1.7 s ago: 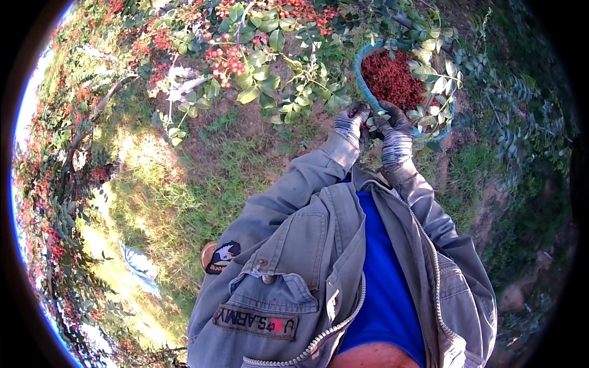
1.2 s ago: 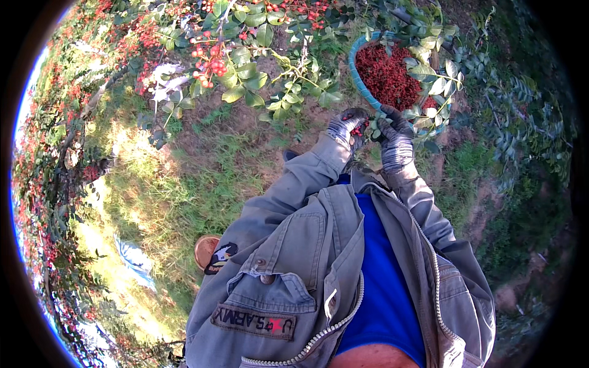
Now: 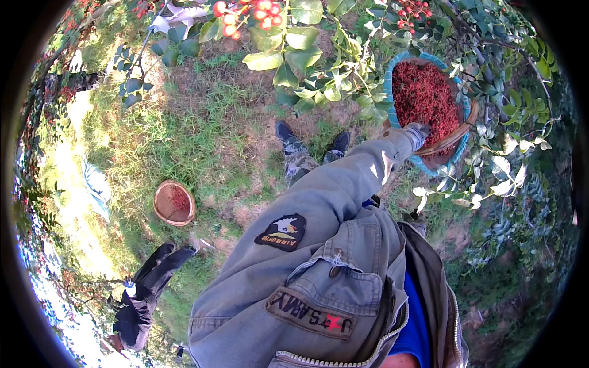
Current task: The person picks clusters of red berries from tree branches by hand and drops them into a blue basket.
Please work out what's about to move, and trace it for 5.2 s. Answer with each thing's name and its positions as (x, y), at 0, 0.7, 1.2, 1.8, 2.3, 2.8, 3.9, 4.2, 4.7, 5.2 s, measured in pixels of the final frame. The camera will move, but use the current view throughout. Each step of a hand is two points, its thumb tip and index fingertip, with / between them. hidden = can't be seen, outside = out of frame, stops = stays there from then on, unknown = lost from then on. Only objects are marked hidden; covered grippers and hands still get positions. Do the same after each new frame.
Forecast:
red berry cluster: (248, 13) (248, 13) (248, 13) outside outside (288, 13) (269, 21) (284, 20) (325, 34) (323, 30)
leafy twig: (287, 39) (287, 39) (287, 39) outside (319, 10) (331, 14) (294, 5) (294, 5) outside outside
left hand: (429, 130)/(433, 128) (319, 124)/(326, 123) (301, 100)/outside outside outside (278, 16)/outside (190, 23)/(205, 2) (216, 17)/outside (333, 8)/(322, 2) (294, 1)/outside
right hand: (398, 214)/(406, 207) (351, 161)/(354, 148) (361, 77)/(373, 50) (283, 42)/(290, 15) (319, 42)/(311, 25) (340, 49)/(334, 35) (417, 12)/outside outside outside outside

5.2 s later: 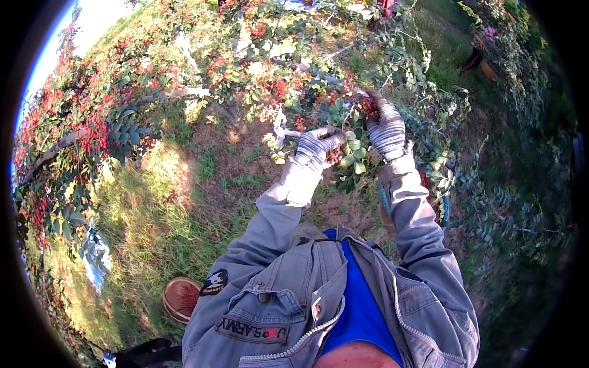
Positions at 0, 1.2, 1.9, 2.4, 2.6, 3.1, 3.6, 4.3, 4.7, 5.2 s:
red berry cluster: (333, 155) hidden hidden hidden hidden (325, 156) (324, 180) (314, 201) (317, 205) (327, 217)
red berry cluster: (368, 109) (372, 105) (370, 103) (373, 102) (374, 96) (380, 102) (377, 101) (384, 104) (378, 181) (363, 225)
left hand: (342, 134)/(341, 133) (347, 129)/(355, 128) (352, 134)/(356, 128) (348, 135)/(351, 131) (347, 134)/(349, 130) (336, 142)/(337, 135) (330, 159)/(329, 150) (322, 184)/(323, 181) (326, 192)/(329, 190) (337, 200)/(336, 202)
right hand: (369, 119)/(371, 92) (372, 112)/(370, 98) (374, 105)/(368, 98) (371, 105)/(373, 97) (371, 96)/(372, 91) (374, 104)/(375, 93) (371, 103)/(370, 90) (381, 110)/(382, 101) (372, 181)/(372, 178) (361, 221)/(361, 217)

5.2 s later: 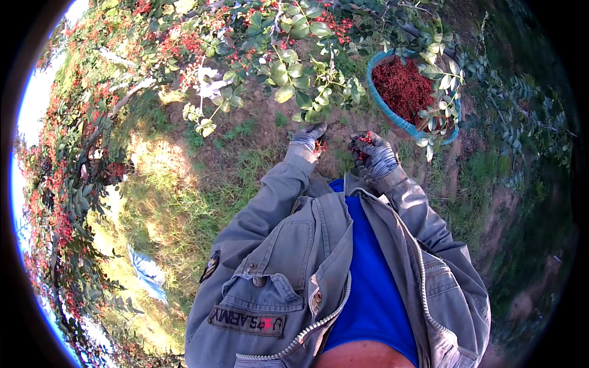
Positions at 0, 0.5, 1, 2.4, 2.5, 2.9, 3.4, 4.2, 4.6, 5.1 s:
red berry cluster: hidden (266, 1) (266, 1) (266, 1) (266, 1) (268, 5) (268, 4) (263, 15) (241, 12) (249, 21)
leafy twig: (283, 57) (283, 57) (283, 57) (297, 42) (304, 43) (301, 45) (294, 42) (293, 41) (304, 34) (305, 35)
left hand: (324, 124)/(324, 126) (379, 85)/(390, 92) (354, 135)/(355, 135) (262, 5)/outside (275, 13)/outside (278, 19)/(283, 9) (276, 16)/(278, 12) (256, 8)/(254, 3) (244, 0)/(246, 0) (250, 11)/(251, 15)
right hand: (358, 141)/(357, 136) (407, 120)/(409, 115) (372, 148)/(371, 140) (302, 73)/(307, 69) (315, 79)/(319, 75) (317, 81)/(319, 83) (307, 81)/(314, 82) (307, 84)/(309, 85) (328, 70)/(330, 72) (328, 68)/(331, 71)

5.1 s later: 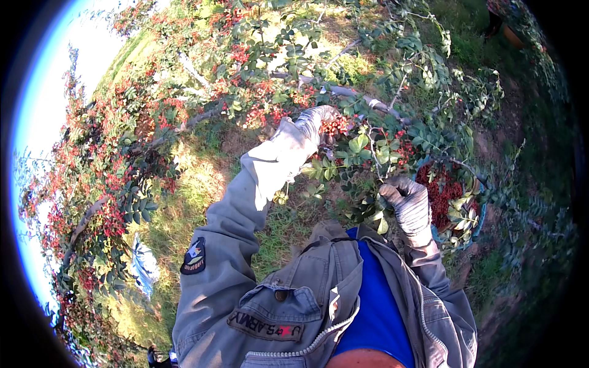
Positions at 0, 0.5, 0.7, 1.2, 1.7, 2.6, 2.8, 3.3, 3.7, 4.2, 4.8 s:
red berry cluster: (335, 126) (336, 133) (345, 131) (342, 126) (340, 130) (333, 133) (331, 134) (306, 124) (284, 219) (343, 243) hidden
leafy twig: (375, 157) (373, 157) (372, 157) (373, 158) (374, 158) (371, 159) (370, 157) (371, 157) (366, 159) (366, 171) (366, 171)
left hand: (337, 113)/(336, 113) (348, 111)/(336, 107) (351, 115)/(349, 112) (338, 125)/(351, 111) (341, 125)/(350, 123) (341, 119)/(340, 118) (337, 114)/(336, 113) (307, 104)/(307, 103) (286, 200)/(295, 194) (348, 231)/(352, 236) (426, 207)/(428, 208)
right hand: (383, 189)/(384, 190) (378, 191)/(380, 189) (376, 192)/(377, 190) (376, 193)/(377, 191) (377, 192)/(378, 190) (380, 192)/(379, 194) (381, 191)/(380, 193) (378, 190)/(378, 191) (380, 193)/(376, 186) (396, 246)/(395, 240) (410, 256)/(408, 254)

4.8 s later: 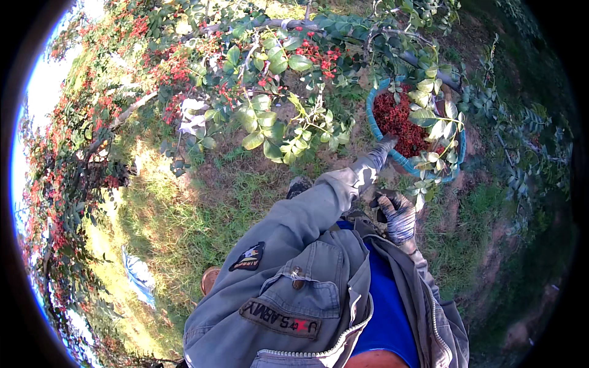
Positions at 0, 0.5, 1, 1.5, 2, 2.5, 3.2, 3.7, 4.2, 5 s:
red berry cluster: (320, 57) (320, 57) (320, 57) (320, 57) (320, 57) (320, 57) (320, 57) (290, 56) (295, 62) hidden
leafy twig: (253, 92) (253, 92) (258, 103) (262, 110) (259, 113) (249, 118) (253, 116) (265, 119) (267, 120) (242, 113)
left hand: (389, 138)/(393, 139) (333, 165)/(337, 146) (276, 70)/(284, 55) (286, 60)/(282, 30) (263, 65)/(282, 48) (258, 64)/(258, 56) (261, 60)/(259, 56) (272, 58)/(272, 55) (274, 60)/(276, 55) (237, 80)/(246, 70)
right hand: (379, 198)/(377, 196) (345, 132)/(345, 117) (330, 91)/(338, 65) (322, 82)/(337, 56) (302, 65)/(315, 34) (290, 81)/(298, 49) (290, 77)/(295, 42) (309, 64)/(308, 52) (309, 72)/(316, 62) (391, 138)/(401, 129)

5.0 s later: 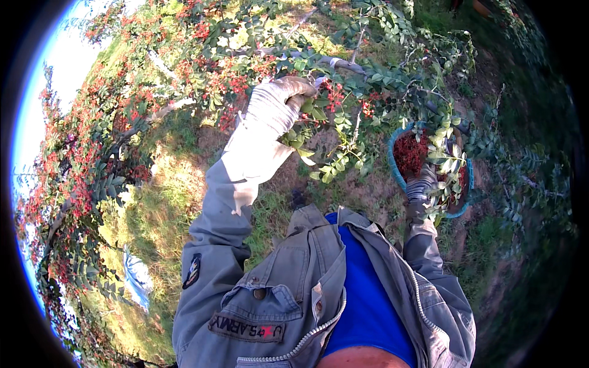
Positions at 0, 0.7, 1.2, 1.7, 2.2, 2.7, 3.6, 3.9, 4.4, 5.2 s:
small red berry cluster: (334, 95) (337, 95) (340, 103) (343, 111) (360, 119) (336, 107) (329, 103) (336, 106) (350, 113) hidden
leafy twig: (304, 129) (306, 134) (303, 133) (303, 132) (308, 107) (302, 103) (305, 107) (305, 108) (304, 108) (311, 114)
left hand: (300, 101)/(311, 94) (309, 103)/(321, 97) (307, 103)/(320, 98) (306, 101)/(317, 94) (301, 82)/(310, 75) (294, 81)/(300, 72) (298, 88)/(306, 81) (298, 89)/(304, 80) (300, 89)/(305, 80) (298, 85)/(329, 83)
right hand: (411, 167)/(420, 160) (344, 106)/(335, 75) (338, 102)/(339, 92) (346, 113)/(349, 101) (360, 115)/(357, 117) (336, 112)/(341, 101) (326, 86)/(327, 90) (327, 97)/(329, 96) (349, 112)/(349, 108) (395, 153)/(399, 147)

